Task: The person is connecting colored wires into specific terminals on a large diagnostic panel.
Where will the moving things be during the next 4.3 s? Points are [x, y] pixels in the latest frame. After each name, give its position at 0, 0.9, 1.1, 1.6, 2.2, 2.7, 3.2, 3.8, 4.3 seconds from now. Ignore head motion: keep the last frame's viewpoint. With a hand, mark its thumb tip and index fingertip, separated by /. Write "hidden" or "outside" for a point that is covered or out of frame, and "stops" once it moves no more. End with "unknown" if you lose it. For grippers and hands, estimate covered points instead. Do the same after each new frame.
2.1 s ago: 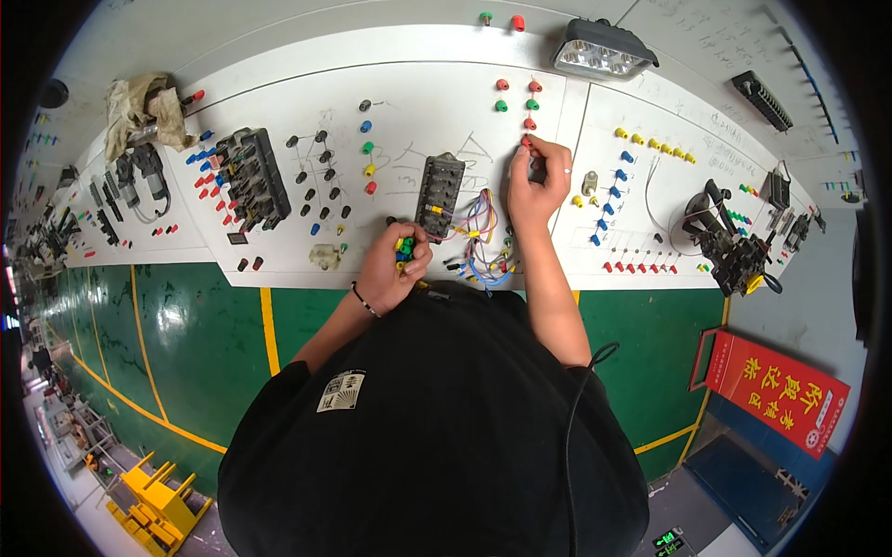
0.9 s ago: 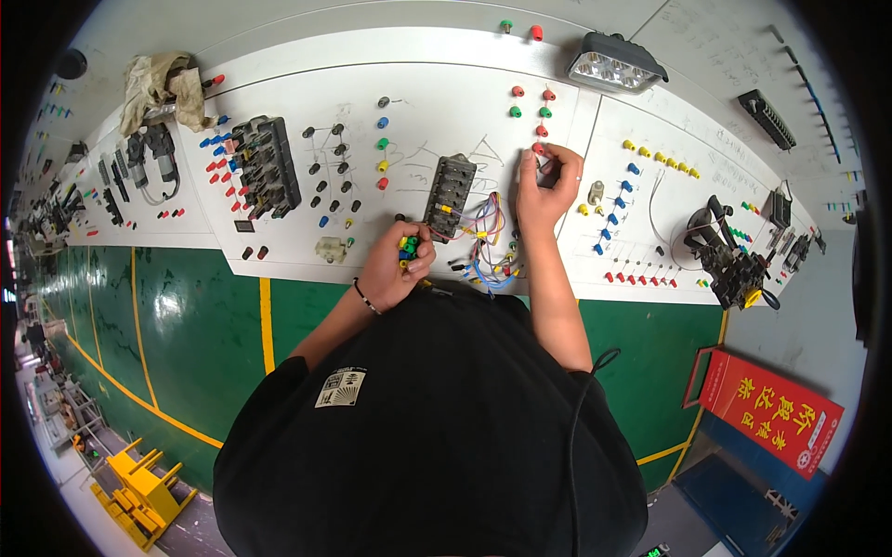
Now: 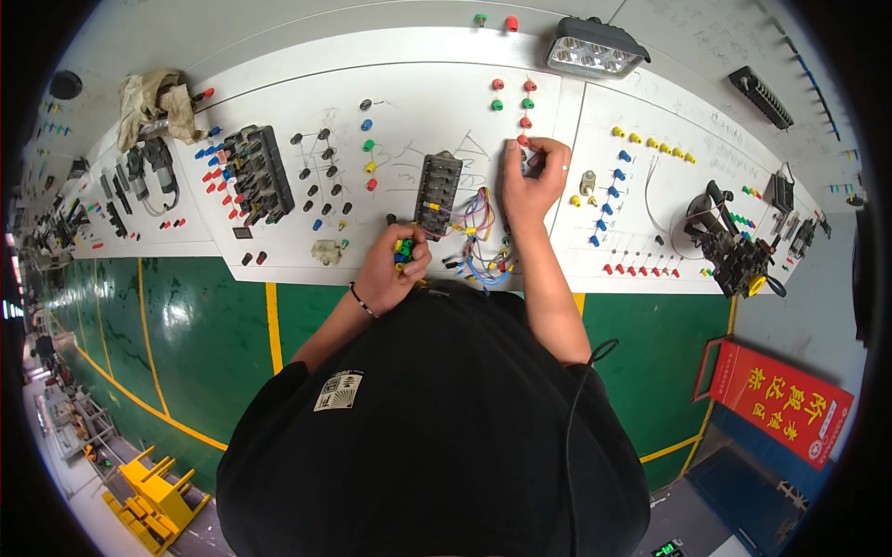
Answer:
bunch of colored terminal caps: [403, 252] [411, 264] [418, 282] [420, 309] [328, 320] [306, 320] [316, 314] stops
red terminal cap: [523, 141] [518, 139] [516, 139] [520, 139] [537, 131] [544, 129] [523, 141] stops
green terminal cap: hidden hidden hidden hidden hidden hidden hidden [320, 312] [343, 280]
left hand: [410, 229]/[417, 240] [414, 240]/[423, 251] [417, 259]/[426, 268] [417, 286]/[427, 294] [330, 298]/[335, 306] [308, 301]/[314, 311] [306, 294]/[330, 283] [316, 294]/[337, 285] [317, 294]/[332, 295]
right hand: [519, 146]/[528, 144] [512, 145]/[523, 139] [511, 144]/[521, 137] [515, 143]/[522, 140] [530, 129]/[545, 141] [536, 133]/[553, 141] [327, 318]/[319, 302] [320, 322]/[319, 311] [347, 285]/[346, 280]

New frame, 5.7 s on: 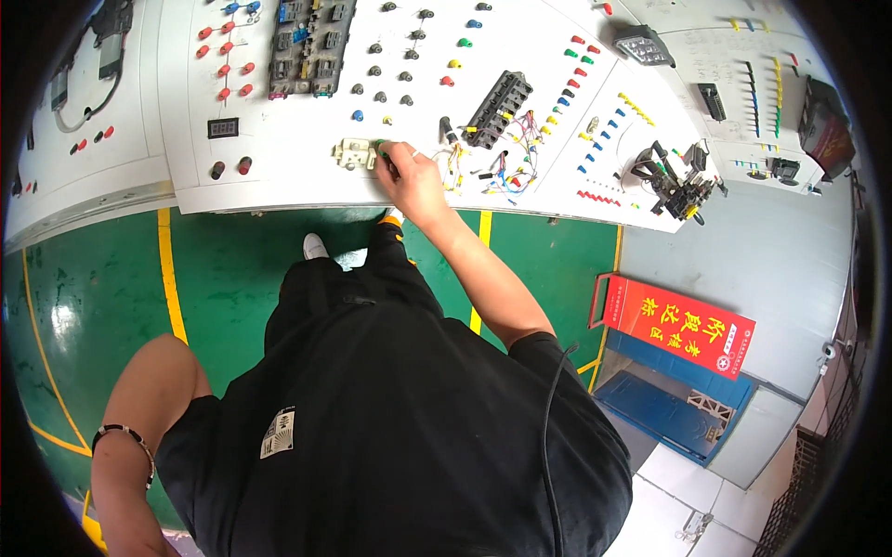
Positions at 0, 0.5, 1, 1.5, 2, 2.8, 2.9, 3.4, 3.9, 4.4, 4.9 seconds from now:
left hand: outside outside outside [264, 212]/[268, 237] [307, 228]/[313, 251] [309, 226]/[321, 245] stops
right hand: [381, 161]/[385, 153] [378, 160]/[387, 154] [385, 161]/[394, 158] [387, 166]/[380, 153] [392, 163]/[385, 153] [396, 158]/[395, 154] [399, 154]/[398, 153] [404, 157]/[406, 163] [402, 154]/[400, 156] stops

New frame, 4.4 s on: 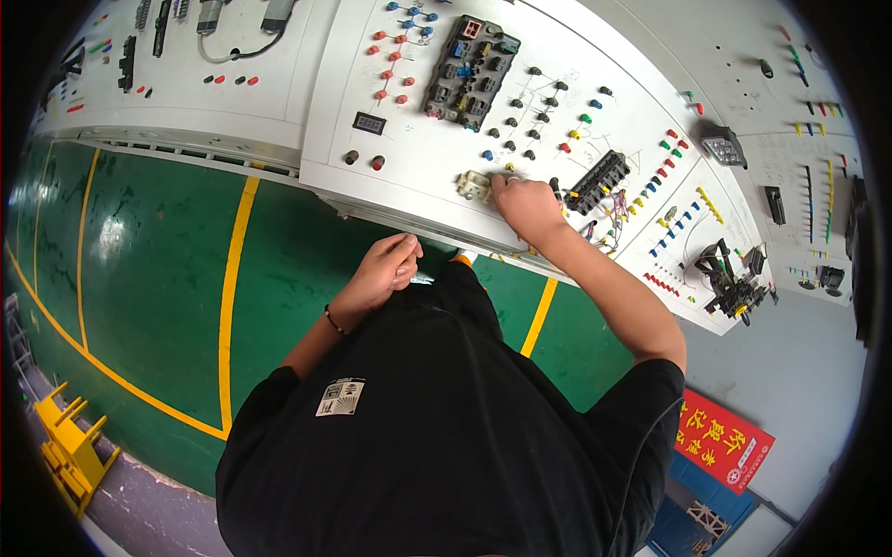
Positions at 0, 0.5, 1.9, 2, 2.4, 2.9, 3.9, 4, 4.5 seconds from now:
left hand: [411, 238]/[416, 257] [403, 231]/[409, 248] [379, 219]/[402, 224] stops
right hand: [513, 196]/[512, 201] [512, 197]/[513, 197] [509, 203]/[514, 192] [509, 201]/[513, 191] [504, 202]/[515, 198] [510, 203]/[513, 194] [507, 211]/[512, 203] [509, 213]/[513, 205] [503, 232]/[501, 216]

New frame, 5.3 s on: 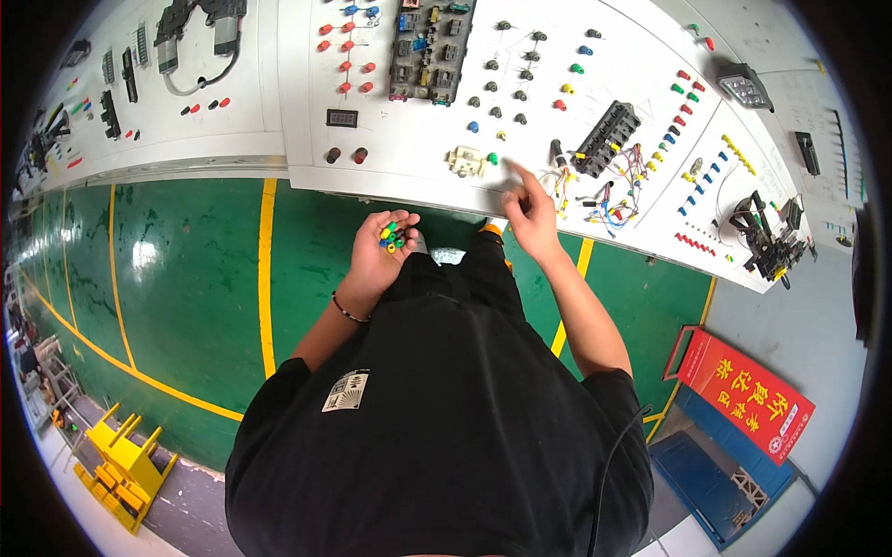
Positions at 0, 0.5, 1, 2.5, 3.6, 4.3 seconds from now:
bunch of colored terminal caps: [393, 237] [390, 238] [385, 241] [442, 230] [394, 216] [386, 201]
left hand: [387, 213]/[403, 215] [384, 214]/[400, 217] [379, 218]/[395, 220] [432, 205]/[468, 195] [396, 193]/[409, 197] [392, 179]/[405, 185]
right hand: [509, 196]/[504, 183] [497, 173]/[498, 156] [507, 180]/[509, 164] [455, 259]/[457, 245] [500, 149]/[508, 146] [501, 135]/[512, 151]

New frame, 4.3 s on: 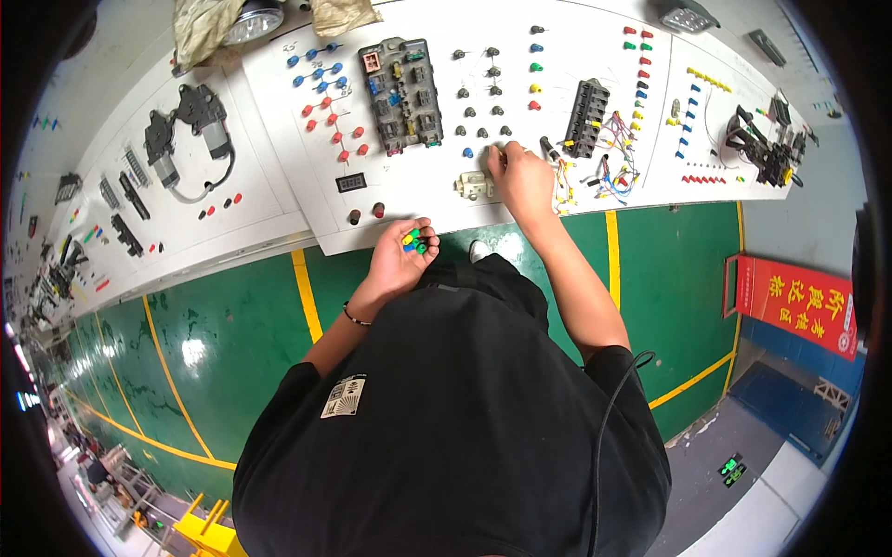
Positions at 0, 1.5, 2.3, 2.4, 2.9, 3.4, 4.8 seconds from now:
bunch of colored terminal caps: [414, 242] [405, 233] [414, 215] [413, 213] [414, 209] stops
left hand: [413, 221]/[425, 223] [403, 213]/[415, 214] [414, 195]/[427, 196] [413, 194]/[426, 195] [415, 188]/[427, 189] stops

